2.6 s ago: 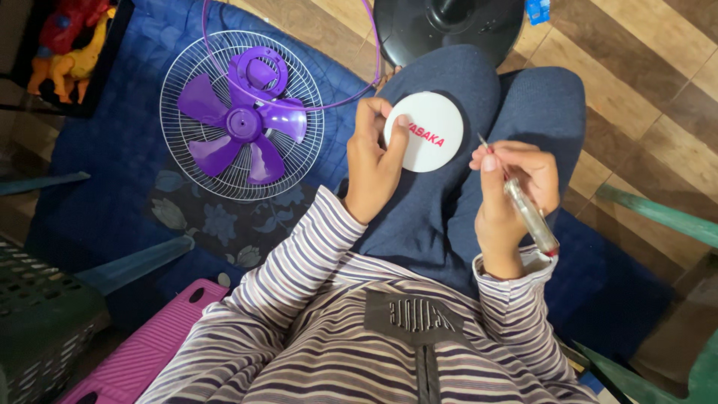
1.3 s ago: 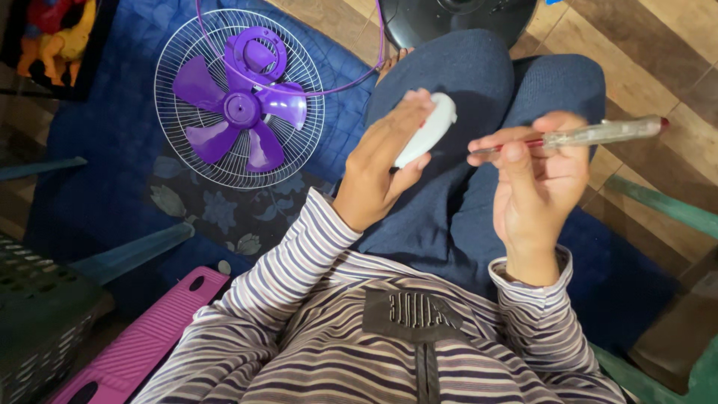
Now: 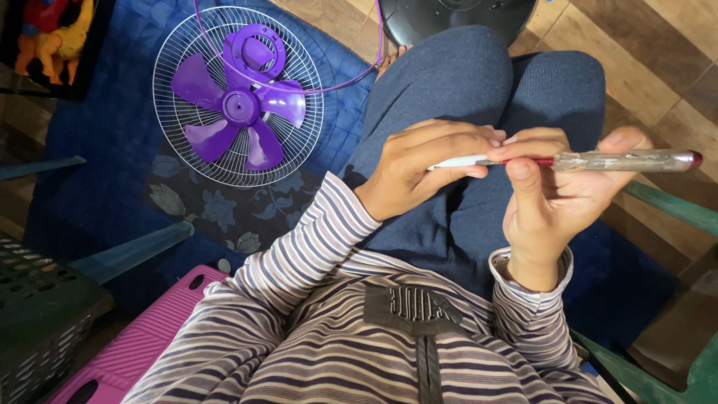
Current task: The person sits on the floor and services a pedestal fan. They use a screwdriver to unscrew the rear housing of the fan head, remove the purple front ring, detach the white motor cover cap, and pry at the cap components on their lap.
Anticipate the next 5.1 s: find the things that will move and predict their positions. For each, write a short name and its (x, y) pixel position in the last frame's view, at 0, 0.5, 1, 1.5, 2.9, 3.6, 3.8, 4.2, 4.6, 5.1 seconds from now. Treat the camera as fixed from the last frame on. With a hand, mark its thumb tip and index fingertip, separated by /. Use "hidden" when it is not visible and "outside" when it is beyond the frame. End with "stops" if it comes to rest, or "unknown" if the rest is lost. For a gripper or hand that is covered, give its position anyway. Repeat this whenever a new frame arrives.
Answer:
white round fan cap: (462, 162) (466, 159) (463, 160) (464, 156) (455, 148) (448, 138) stops
clear-handled screwdriver with red tip: (592, 160) (587, 163) (579, 165) (581, 164) (587, 159) (533, 218) (526, 217) (516, 217) (510, 214) (524, 214)
left hand: (483, 176)/(492, 147) (482, 173)/(493, 142) (478, 172)/(488, 147) (476, 157)/(488, 133) (486, 193)/(478, 102) (479, 169)/(462, 99) (485, 171)/(463, 97) (487, 161)/(458, 99) (485, 161)/(452, 98) (491, 163)/(454, 100)
right hand: (514, 155)/(594, 138) (511, 155)/(587, 141) (503, 159)/(569, 151) (514, 155)/(586, 137) (542, 139)/(606, 138) (489, 166)/(517, 173) (483, 165)/(508, 172) (476, 162)/(498, 170) (476, 160)/(494, 167) (486, 160)/(503, 170)

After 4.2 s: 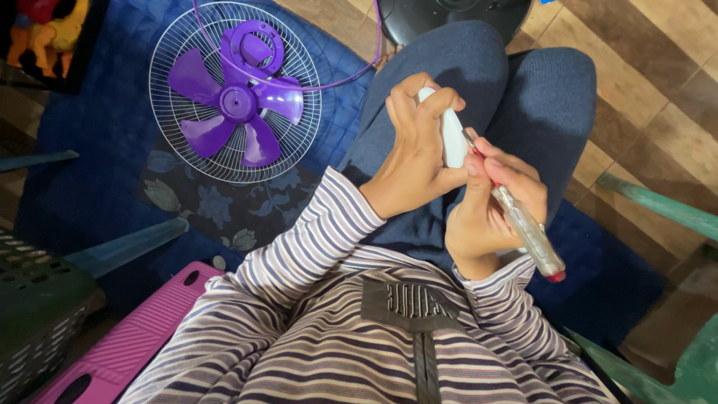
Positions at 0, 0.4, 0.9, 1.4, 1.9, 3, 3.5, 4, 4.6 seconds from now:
clear-handled screwdriver with red tip: (515, 210) (509, 208) (523, 207) (519, 206) (518, 201) (523, 192) stops
right hand: (476, 156)/(498, 164) (476, 154)/(494, 161) (485, 155)/(503, 164) (483, 154)/(502, 164) (480, 151)/(500, 159) (481, 146)/(500, 151) stops

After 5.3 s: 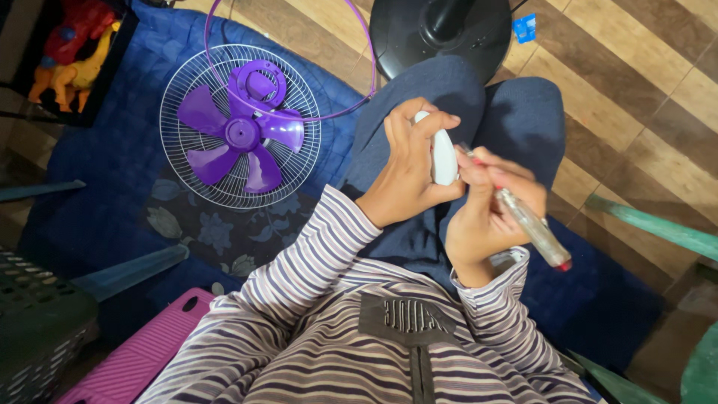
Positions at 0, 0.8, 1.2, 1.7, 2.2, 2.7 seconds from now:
white round fan cap: (441, 149) (446, 155) (445, 155) (438, 181) (430, 158) (441, 166)
clear-handled screwdriver with red tip: (517, 209) (550, 177) (531, 206) (534, 185) (553, 149) (562, 141)
left hand: (465, 178)/(451, 116) (440, 140)/(458, 115) (444, 158)/(461, 135) (456, 172)/(449, 152) (429, 136)/(420, 124) (439, 153)/(445, 148)
right hand: (477, 163)/(500, 170) (509, 151)/(548, 148) (492, 170)/(515, 166) (488, 172)/(499, 172) (506, 144)/(555, 121) (562, 141)/(592, 102)

